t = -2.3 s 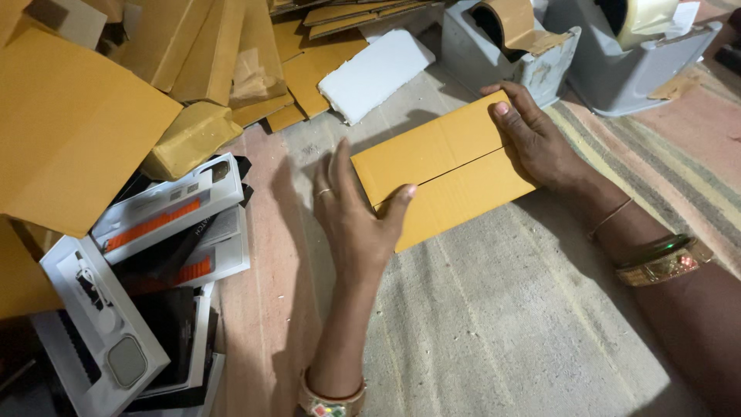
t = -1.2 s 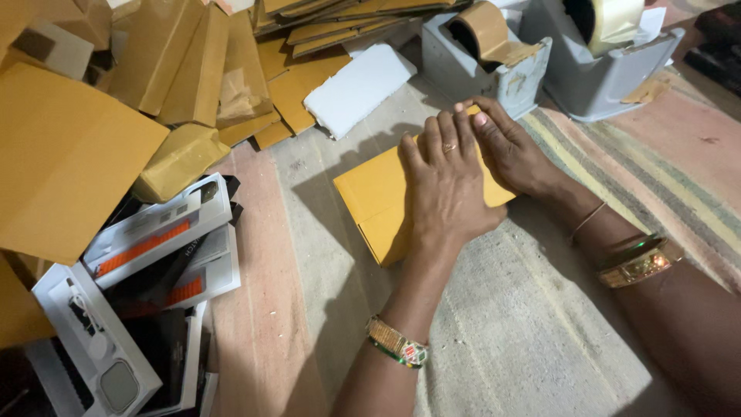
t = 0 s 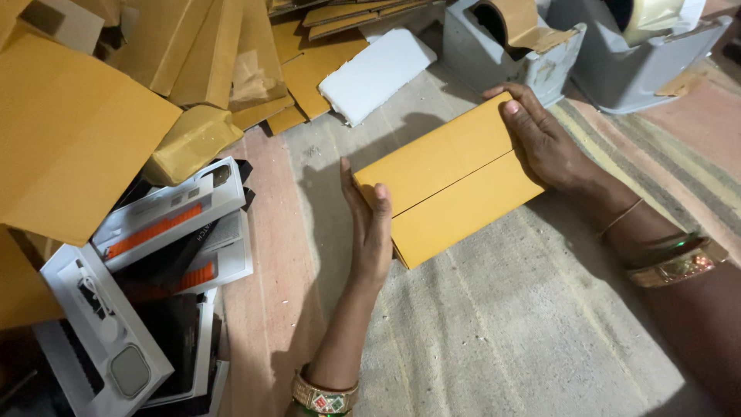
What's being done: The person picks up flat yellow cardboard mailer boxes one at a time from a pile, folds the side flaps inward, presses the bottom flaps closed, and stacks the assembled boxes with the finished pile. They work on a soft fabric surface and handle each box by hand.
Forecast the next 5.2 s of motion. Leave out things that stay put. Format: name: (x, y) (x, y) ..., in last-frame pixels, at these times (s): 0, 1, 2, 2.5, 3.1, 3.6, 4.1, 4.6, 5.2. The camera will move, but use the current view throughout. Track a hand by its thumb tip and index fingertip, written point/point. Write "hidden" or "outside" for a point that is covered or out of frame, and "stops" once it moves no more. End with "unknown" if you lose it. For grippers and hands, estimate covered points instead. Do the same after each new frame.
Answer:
left hand: (379, 190)/(340, 164) (408, 195)/(367, 160) (405, 195)/(371, 165) (429, 203)/(340, 140) (528, 200)/(494, 93) (524, 200)/(484, 95) (454, 233)/(404, 133) (429, 224)/(345, 151) (403, 205)/(386, 183)
right hand: (509, 103)/(484, 99) (479, 128)/(473, 88) (495, 113)/(484, 85) (498, 84)/(470, 86) (502, 91)/(477, 77) (498, 87)/(470, 80) (493, 93)/(467, 92) (495, 97)/(472, 93) (506, 115)/(504, 91)

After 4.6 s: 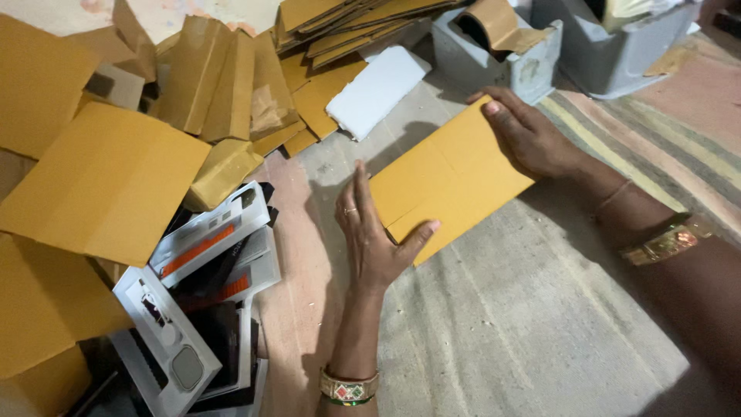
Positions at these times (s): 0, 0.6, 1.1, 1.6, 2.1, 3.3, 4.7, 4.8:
left hand: (435, 223)/(351, 165) (407, 208)/(393, 189) (399, 206)/(391, 187) (398, 204)/(391, 189) (403, 207)/(393, 191) (450, 243)/(378, 171) (395, 205)/(371, 178) (398, 206)/(373, 179)
right hand: (479, 100)/(461, 98) (497, 114)/(495, 91) (410, 241)/(385, 184) (470, 131)/(461, 91) (481, 100)/(459, 101) (481, 106)/(463, 108) (477, 101)/(456, 102) (479, 101)/(458, 101)

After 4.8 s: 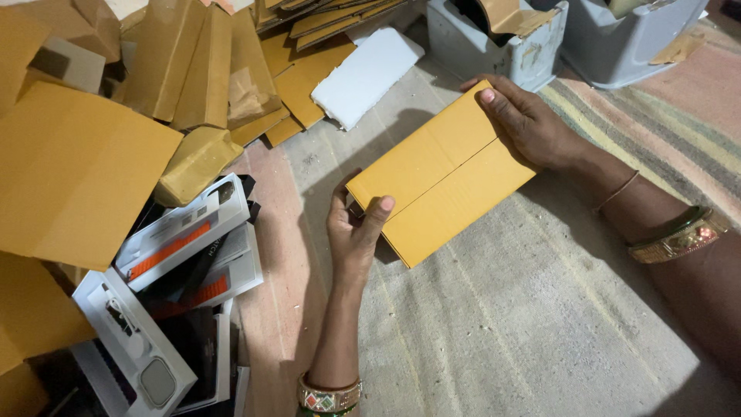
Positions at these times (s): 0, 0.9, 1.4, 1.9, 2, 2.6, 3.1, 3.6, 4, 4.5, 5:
shallow yellow cardboard box: (445, 175) (479, 168) (470, 166) (457, 152) (454, 153) (448, 165) (454, 162) (451, 166) (445, 166) (448, 163) (438, 169)
left hand: (390, 201)/(362, 172) (422, 221)/(416, 193) (419, 222)/(447, 202) (477, 219)/(426, 156) (491, 201)/(431, 135) (531, 179)/(477, 72) (468, 217)/(386, 131) (402, 195)/(374, 161) (394, 195)/(387, 172) (386, 196)/(379, 172) (390, 191)/(378, 167)
right hand: (478, 87)/(454, 88) (556, 38)/(475, 76) (502, 95)/(481, 97) (489, 106)/(471, 82) (485, 105)/(470, 80) (484, 110)/(465, 70) (480, 111)/(465, 77) (485, 107)/(468, 68) (468, 112)/(479, 48) (401, 234)/(387, 154) (445, 133)/(467, 59)

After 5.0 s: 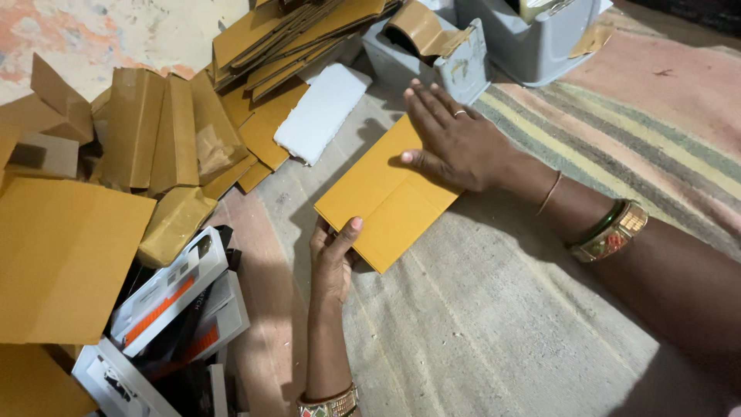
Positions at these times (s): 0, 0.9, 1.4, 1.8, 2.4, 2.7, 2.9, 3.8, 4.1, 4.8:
shallow yellow cardboard box: (398, 189) (402, 182) (402, 187) (410, 183) (406, 194) (413, 195) outside hidden hidden hidden
stack of flat yellow cardboard boxes: hidden hidden hidden hidden hidden hidden hidden (330, 30) (330, 30) (320, 83)
left hand: (357, 218)/(346, 195) (470, 210)/(396, 121) (474, 192)/(401, 110) (429, 228)/(354, 155) (377, 225)/(338, 199) (361, 230)/(356, 210) outside/(9, 208) (364, 115)/(369, 122) outside/(341, 31) (320, 73)/(327, 90)
right hand: (394, 157)/(404, 85) (415, 90)/(392, 96) (415, 94)/(394, 94) (410, 97)/(389, 102) (417, 99)/(391, 103) (453, 62)/(416, 78) (453, 71)/(424, 89) (410, 121)/(404, 133) (414, 138)/(413, 149) (421, 120)/(416, 145)

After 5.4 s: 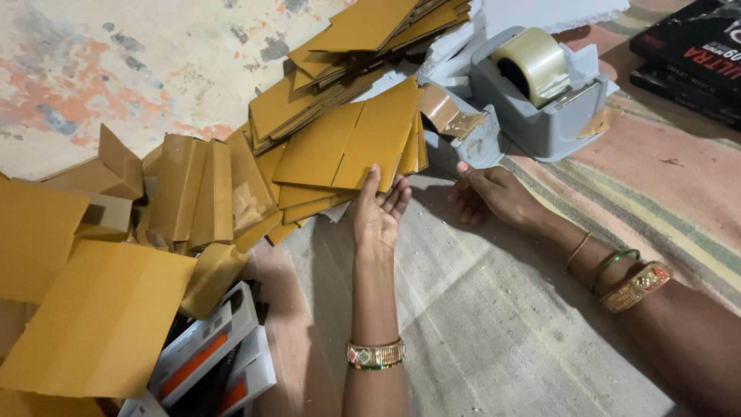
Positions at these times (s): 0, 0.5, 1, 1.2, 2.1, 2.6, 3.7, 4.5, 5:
deep yellow cardboard box: (347, 144) (376, 230) (406, 244) (406, 247) (449, 258) (453, 264) (452, 259) (458, 269) (457, 268)
left hand: (372, 158)/(383, 163) (469, 279)/(474, 294) (263, 299)/(284, 273) (270, 302)/(294, 267) (349, 301)/(313, 251) (374, 329)/(338, 252) (384, 288)/(387, 266) (386, 282)/(358, 251) (377, 279)/(370, 260)
right hand: (456, 154)/(448, 200) (451, 179)/(437, 168) (488, 147)/(474, 137) (517, 131)/(472, 138) (494, 153)/(461, 147) (472, 194)/(456, 149) (476, 215)/(455, 158) (504, 230)/(488, 214) (497, 231)/(482, 225)

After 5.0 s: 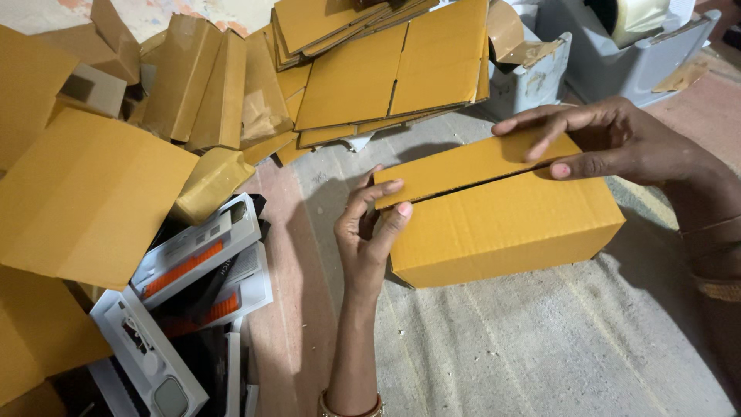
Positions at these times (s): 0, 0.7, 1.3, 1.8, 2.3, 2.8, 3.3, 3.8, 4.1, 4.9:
left hand: (402, 208)/(397, 188) (387, 208)/(393, 181) (384, 214)/(397, 186) (385, 215)/(398, 187) (386, 215)/(400, 189) (383, 216)/(396, 186) (387, 214)/(400, 181) (386, 216)/(397, 185) (391, 216)/(403, 190) (623, 224)/(542, 137)
right hand: (550, 174)/(533, 165) (553, 181)/(520, 160) (556, 177)/(524, 169) (569, 167)/(566, 177) (569, 158)/(533, 110) (571, 152)/(557, 117) (560, 136)/(549, 107) (559, 155)/(530, 115) (563, 144)/(530, 111) (556, 154)/(526, 140)

